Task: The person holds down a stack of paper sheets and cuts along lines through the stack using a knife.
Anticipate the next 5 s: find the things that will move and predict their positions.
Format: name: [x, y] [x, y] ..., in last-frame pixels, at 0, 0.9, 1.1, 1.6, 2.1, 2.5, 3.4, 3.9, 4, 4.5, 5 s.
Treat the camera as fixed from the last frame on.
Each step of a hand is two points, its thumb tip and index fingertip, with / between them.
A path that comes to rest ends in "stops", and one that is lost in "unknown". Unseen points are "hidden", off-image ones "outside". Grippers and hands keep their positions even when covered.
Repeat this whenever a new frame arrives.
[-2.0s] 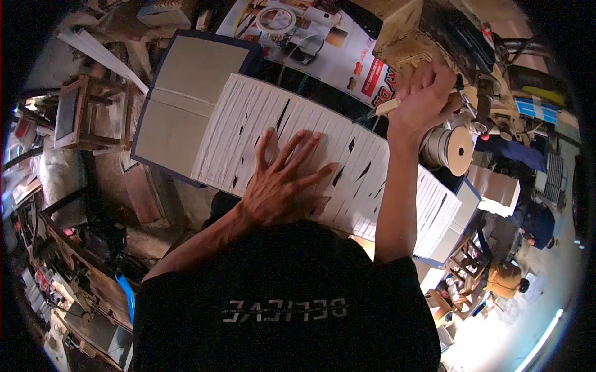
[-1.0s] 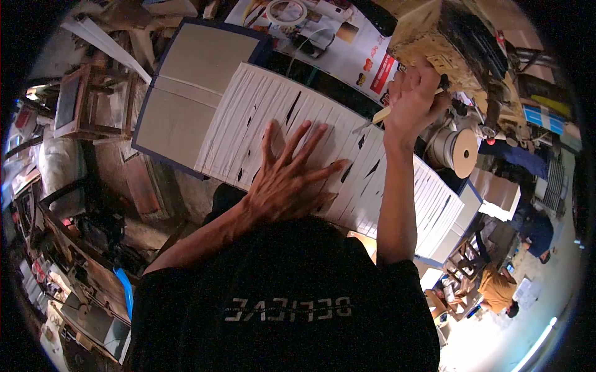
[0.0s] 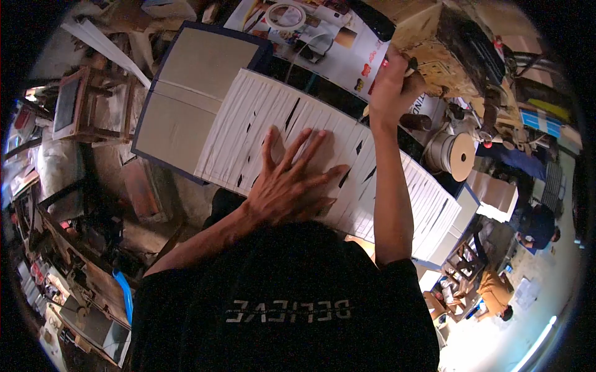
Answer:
cream-handled utility knife: [372, 107] [407, 136] [411, 132] [371, 135] [432, 144] [382, 128] [374, 128] [369, 128] [371, 121] [376, 109] [373, 100]
left hand: [329, 202]/[345, 169] [349, 161]/[352, 126] [355, 151]/[366, 140] [320, 193]/[332, 150] [322, 200]/[341, 157] stops
right hand: [394, 50]/[389, 53] [441, 85]/[437, 112] [437, 79]/[429, 114] [338, 140]/[368, 145] [430, 96]/[423, 102] [415, 82]/[383, 68] unknown

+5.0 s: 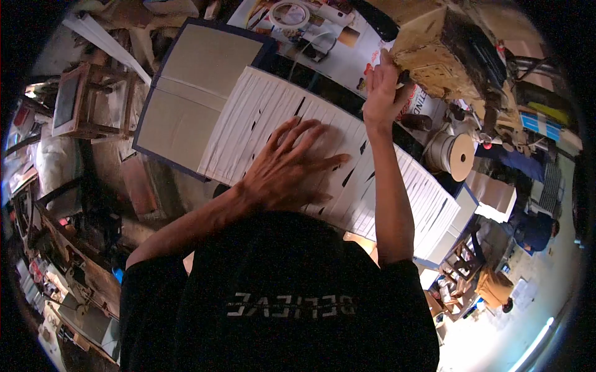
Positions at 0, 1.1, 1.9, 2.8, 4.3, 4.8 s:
cream-handled utility knife: [376, 100] [375, 100] [379, 101] [367, 99] [364, 91] [381, 89]
left hand: [327, 198]/[344, 158] [323, 189]/[341, 157] [309, 180]/[328, 142] stops
right hand: [407, 68]/[394, 69] [430, 80]/[393, 44] [423, 53]/[415, 81] [419, 54]/[378, 44] [406, 47]/[379, 36] [434, 56]/[399, 27]

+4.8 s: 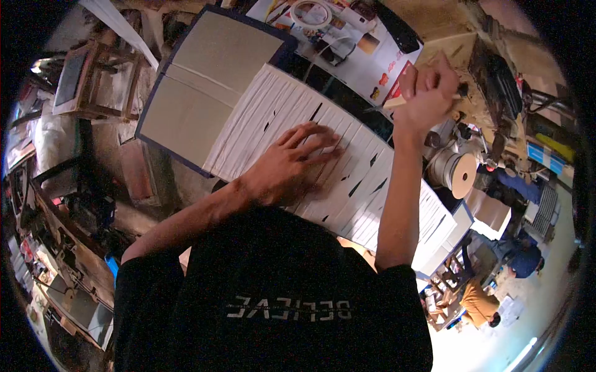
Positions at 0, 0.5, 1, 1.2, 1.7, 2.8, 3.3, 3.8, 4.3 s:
cream-handled utility knife: [400, 106] [381, 109] [363, 103] [365, 101] [380, 102] [362, 90] [381, 88] [357, 94] [358, 86]
left hand: [316, 187]/[339, 151] [319, 189]/[339, 152] [318, 186]/[339, 151] [318, 186]/[338, 150] [297, 183]/[318, 146] [305, 183]/[322, 149] [297, 183]/[317, 147] stops
right hand: [459, 83]/[427, 47] [419, 61]/[412, 89] [402, 50]/[380, 47] [406, 54]/[386, 48] [423, 49]/[418, 84] [400, 40]/[382, 32] [429, 41]/[417, 62] [396, 35]/[392, 70] [391, 37]/[378, 52]

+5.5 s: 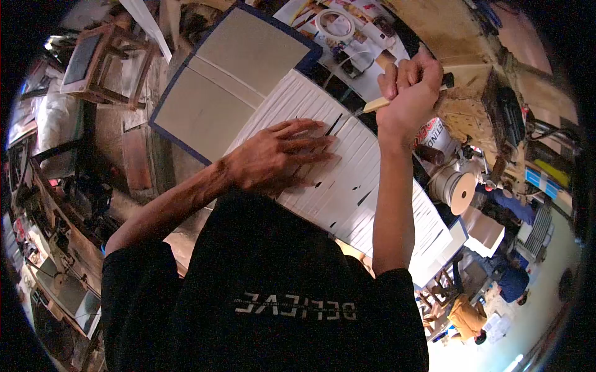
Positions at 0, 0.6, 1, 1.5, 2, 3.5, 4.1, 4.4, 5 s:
cream-handled utility knife: [384, 101] [365, 98] [380, 96] [372, 95] [357, 90] [358, 83] [351, 80] [349, 79] [356, 74]
left hand: [308, 181]/[330, 155] [308, 183]/[333, 156] [308, 182]/[331, 156] [308, 182]/[332, 157] [308, 182]/[330, 156] [307, 178]/[333, 153] [310, 178]/[333, 152] [309, 177]/[333, 153] [270, 136]/[290, 116]
right hand: [427, 51]/[420, 82] [404, 47]/[393, 71] [419, 58]/[409, 55] [410, 41]/[403, 71] [385, 31]/[377, 47] [398, 29]/[392, 61] [380, 29]/[363, 28] [377, 19]/[377, 24] [392, 16]/[389, 46]

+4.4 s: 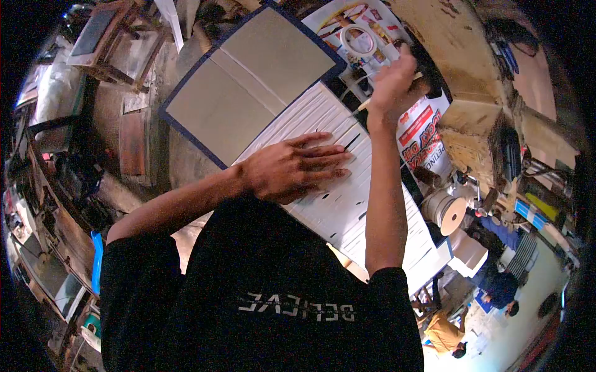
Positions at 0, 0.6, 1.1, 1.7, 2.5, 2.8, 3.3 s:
cream-handled utility knife: [371, 100] [384, 100] [373, 99] [366, 96] [361, 93] [373, 94] [366, 87]
left hand: [321, 189]/[347, 169] [288, 144]/[311, 128] [292, 148]/[310, 127] [296, 151]/[316, 129] [296, 150]/[317, 129] [294, 151]/[316, 128] [293, 149]/[308, 121]
right hand: [408, 49]/[405, 52] [427, 53]/[419, 80] [409, 46]/[405, 77] [401, 42]/[397, 60] [386, 36]/[387, 58] [406, 43]/[395, 65] [410, 30]/[400, 62]

